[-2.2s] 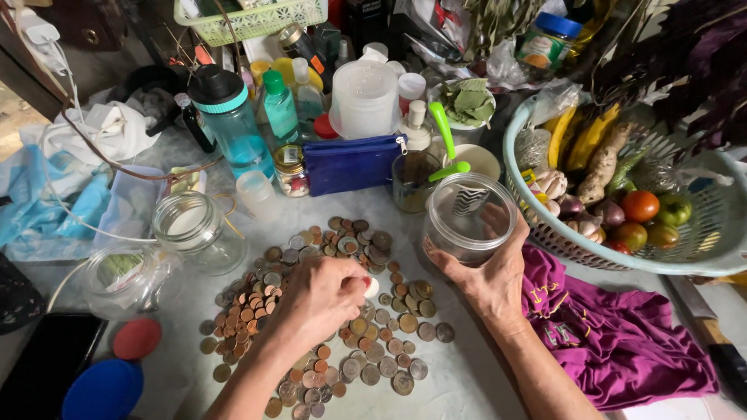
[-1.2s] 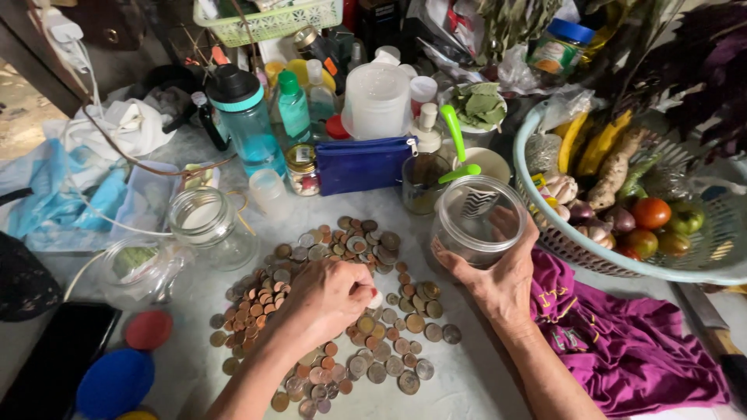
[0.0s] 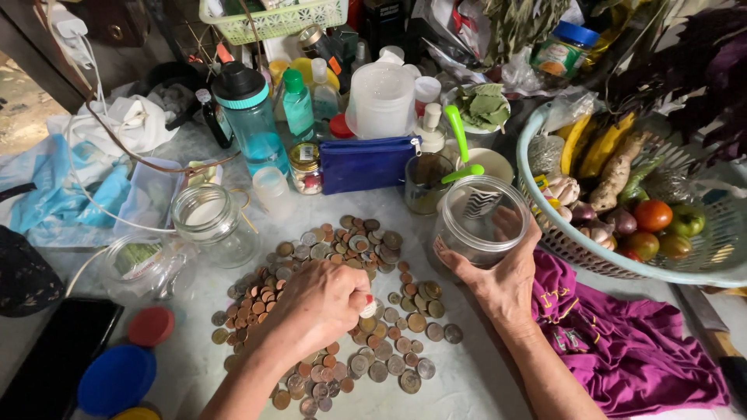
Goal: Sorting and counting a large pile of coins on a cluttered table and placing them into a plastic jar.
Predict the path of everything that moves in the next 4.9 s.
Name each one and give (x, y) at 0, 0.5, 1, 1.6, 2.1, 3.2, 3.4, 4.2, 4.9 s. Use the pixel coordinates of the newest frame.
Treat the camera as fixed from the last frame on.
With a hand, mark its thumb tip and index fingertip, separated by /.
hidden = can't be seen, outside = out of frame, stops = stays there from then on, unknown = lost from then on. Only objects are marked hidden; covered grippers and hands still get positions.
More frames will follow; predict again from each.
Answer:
silver coin: (368, 308) (359, 309) (360, 310) (327, 258) hidden hidden hidden (206, 298) (206, 298)
empty clear round plastic container: (147, 270) (147, 270) (147, 270) (147, 270) (147, 270) hidden hidden (144, 246) (139, 262)
left hand: (358, 292)/(359, 303) (350, 294)/(356, 301) (350, 296)/(354, 305) (322, 251)/(320, 256) (212, 259)/(220, 260) (166, 261)/(183, 264) (166, 271)/(185, 262) (157, 257)/(142, 257) (184, 253)/(168, 240)
right hand: (441, 254)/(516, 202) (441, 256)/(513, 203) (440, 256)/(513, 204) (441, 252)/(516, 202) (442, 255)/(510, 209) (450, 261)/(503, 214) (447, 260)/(501, 214) (452, 263)/(504, 233) (463, 268)/(509, 219)

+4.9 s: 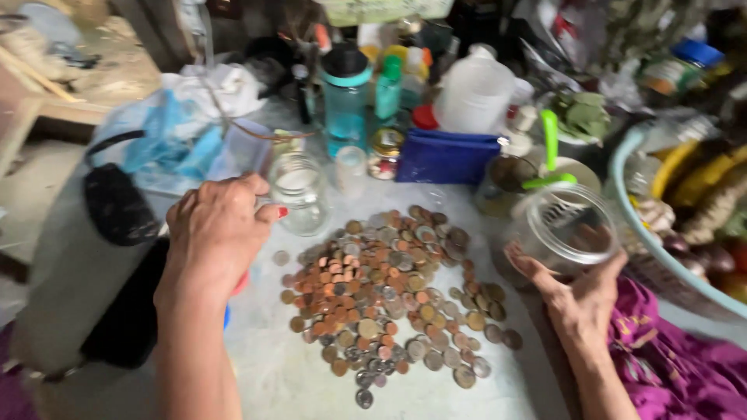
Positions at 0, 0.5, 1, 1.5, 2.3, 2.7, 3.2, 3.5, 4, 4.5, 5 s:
clear plastic jar with label: (560, 233) (564, 231) (560, 230) (560, 230) (560, 230) (560, 230) (560, 230) (560, 230) (560, 230) (551, 228) (502, 258)
magenta printed shirt: (671, 362) (671, 362) outside outside (691, 372) (688, 370) (679, 367) (667, 360) (682, 370) stops
pale gold coin: hidden hidden hidden (457, 284) hidden hidden hidden hidden (470, 271) (477, 275) (495, 257)
left hand: (276, 209)/(263, 195) (413, 282)/(430, 284) (410, 294)/(419, 285) (445, 273)/(452, 273) (474, 311)/(485, 298) (484, 303)/(499, 298) (477, 303)/(489, 299) (478, 307)/(490, 305) (457, 269)/(458, 263) (459, 272)/(462, 270) (473, 254)/(476, 245)
right hand: (536, 270)/(592, 229) (519, 262)/(602, 224) (563, 290)/(616, 237) (585, 297)/(588, 283) (506, 314)/(507, 291) (525, 321)/(525, 298) (505, 311)/(508, 290) (511, 325)/(511, 300) (582, 286)/(610, 267) (512, 260)/(594, 215) (496, 299)/(558, 227)

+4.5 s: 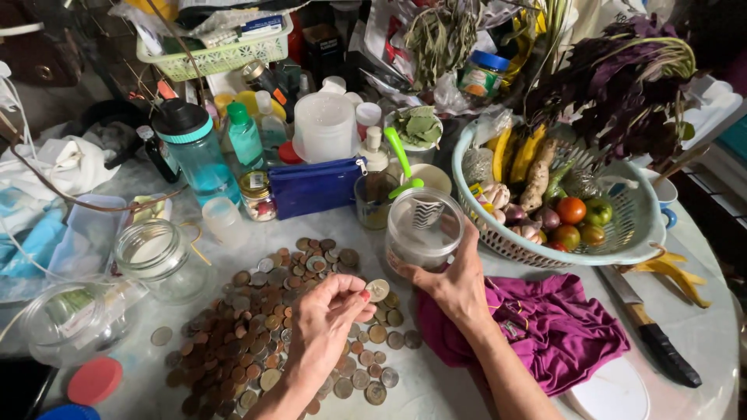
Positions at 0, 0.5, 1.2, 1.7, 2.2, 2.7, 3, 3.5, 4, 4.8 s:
clear plastic jar with label: (424, 231) (388, 270) (429, 229) stops
magenta printed shirt: (533, 333) (533, 333) (533, 333) (536, 315) (545, 327) (529, 322) (518, 315) (508, 314) (506, 317) (509, 322)
pale gold coin: (377, 291) (372, 274) hidden hidden hidden hidden hidden hidden hidden hidden
large pale coin: hidden hidden hidden hidden (340, 283) (359, 289) hidden hidden hidden hidden
left hand: (360, 293)/(363, 290) (354, 276)/(352, 268) (300, 262)/(305, 253) (320, 269)/(311, 259) (331, 292)/(332, 273) (347, 290)/(354, 274) (373, 310)/(380, 298) (386, 308)/(389, 300) (381, 301)/(387, 295) (387, 306)/(391, 307)
right hand: (402, 268)/(456, 211) (396, 309)/(422, 231) (404, 266)/(460, 213) (457, 282)/(470, 276) (449, 294)/(448, 284) (430, 276)/(436, 278) (398, 306)/(399, 298) (402, 307)/(399, 277) (398, 310)/(390, 275) (403, 301)/(398, 283)

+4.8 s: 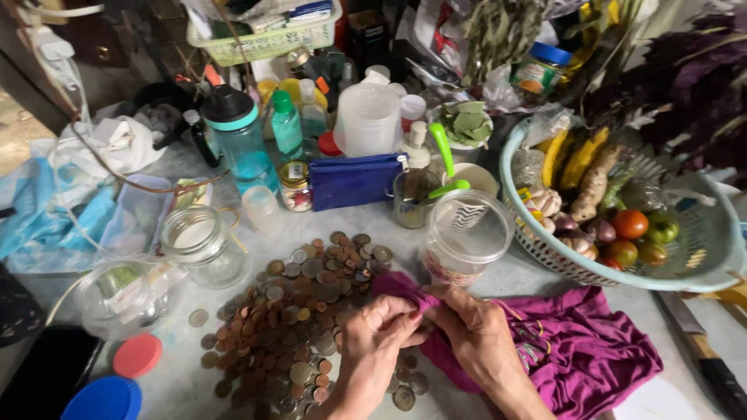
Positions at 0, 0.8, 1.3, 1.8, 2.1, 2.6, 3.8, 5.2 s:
magenta printed shirt: (549, 348) (531, 347) (540, 344) (546, 351) (550, 352) (547, 347) (575, 349) (575, 349)
large pale coin: hidden (400, 297) (391, 289) (409, 299) (420, 304) (408, 303) (409, 297) hidden
left hand: (413, 314)/(417, 316) (393, 299)/(396, 284) (382, 290)/(391, 279) (398, 304)/(411, 308) (413, 312)/(423, 304) (406, 306)/(415, 304) (393, 305)/(399, 284) (350, 271)/(361, 253)
right hand: (430, 311)/(426, 291) (430, 301)/(421, 286) (458, 285)/(450, 278) (411, 311)/(407, 287) (435, 297)/(439, 281) (422, 301)/(424, 294) (429, 272)/(500, 217) (427, 270)/(497, 222)

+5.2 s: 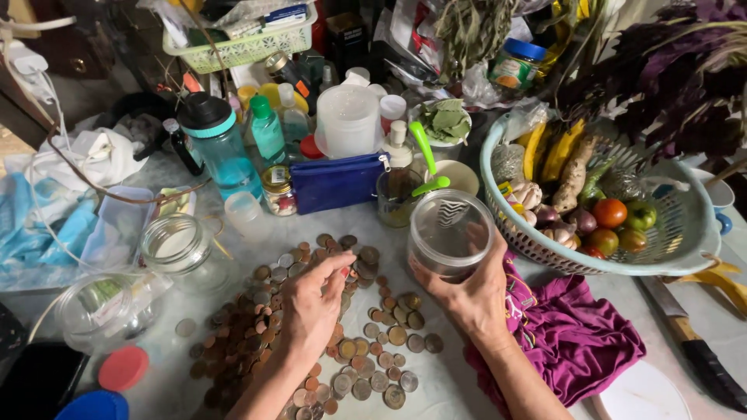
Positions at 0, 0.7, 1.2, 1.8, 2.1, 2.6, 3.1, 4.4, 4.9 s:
shiny silver coin: hidden hidden hidden hidden hidden (356, 302) hidden (362, 306) (367, 312)
left hand: (341, 273)/(350, 254) (357, 282)/(367, 269) (327, 326)/(351, 309) (359, 339)/(345, 320) (352, 314)/(354, 299) (354, 313)/(360, 304) (336, 298)/(347, 294) (348, 310)/(353, 299) (356, 314)/(356, 295)
right hand: (415, 268)/(481, 218) (418, 273)/(483, 215) (420, 268)/(484, 215) (421, 269)/(486, 219) (421, 268)/(487, 219) (421, 271)/(486, 218) (421, 269)/(487, 218) (423, 271)/(488, 216) (391, 327)/(384, 298)

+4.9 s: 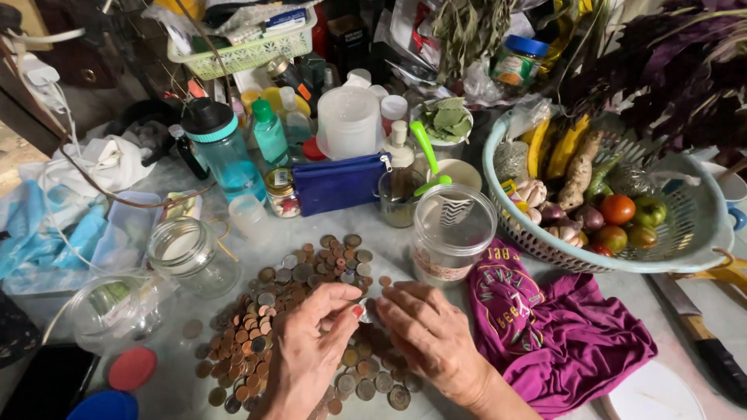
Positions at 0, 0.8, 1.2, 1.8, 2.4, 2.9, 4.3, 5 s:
shiny silver coin: (366, 310) (379, 318) (379, 316) (387, 317) (374, 314) (382, 314) (387, 301) (369, 303)
left hand: (356, 313)/(356, 294) (361, 313)/(368, 310) (364, 318)/(371, 315) (369, 331)/(372, 332) (365, 318)/(367, 313) (371, 324)/(370, 321) (375, 327)/(381, 319) (358, 305)/(361, 293)
right hand: (389, 325)/(381, 296) (396, 316)/(390, 322) (399, 314)/(392, 320) (404, 304)/(397, 313) (396, 316)/(385, 317) (400, 310)/(392, 315) (401, 312)/(404, 308) (421, 302)/(427, 281)

